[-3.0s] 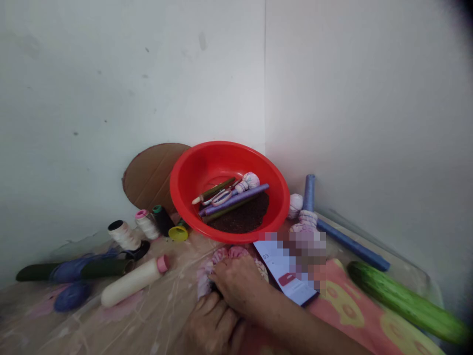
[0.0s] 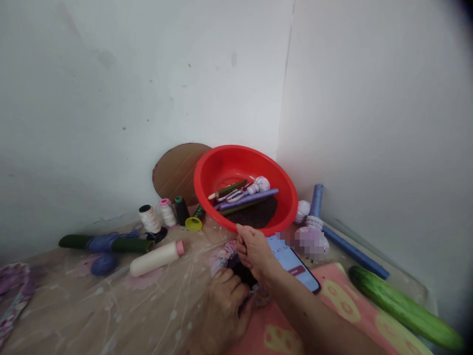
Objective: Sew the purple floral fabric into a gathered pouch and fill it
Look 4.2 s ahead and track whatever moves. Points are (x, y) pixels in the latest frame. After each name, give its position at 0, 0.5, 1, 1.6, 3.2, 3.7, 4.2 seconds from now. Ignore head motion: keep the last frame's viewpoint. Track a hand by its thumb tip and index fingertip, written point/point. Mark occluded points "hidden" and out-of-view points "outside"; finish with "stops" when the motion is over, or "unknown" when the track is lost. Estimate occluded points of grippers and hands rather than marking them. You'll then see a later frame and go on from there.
right hand: (239, 226)/(243, 241) (235, 243)/(239, 253) (233, 250)/(238, 263) (231, 257)/(232, 264) (260, 202)/(262, 199) (255, 210)/(256, 207) (254, 206)/(254, 203)

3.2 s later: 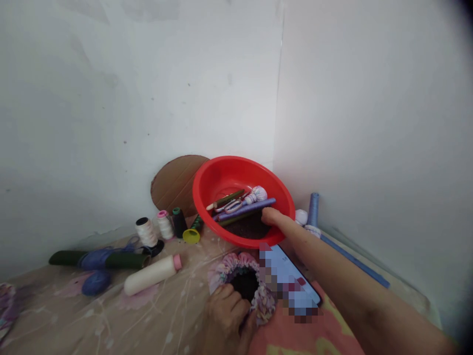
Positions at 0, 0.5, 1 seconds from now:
right hand: (258, 212)/(260, 209) (254, 220)/(255, 217) (252, 216)/(252, 213)

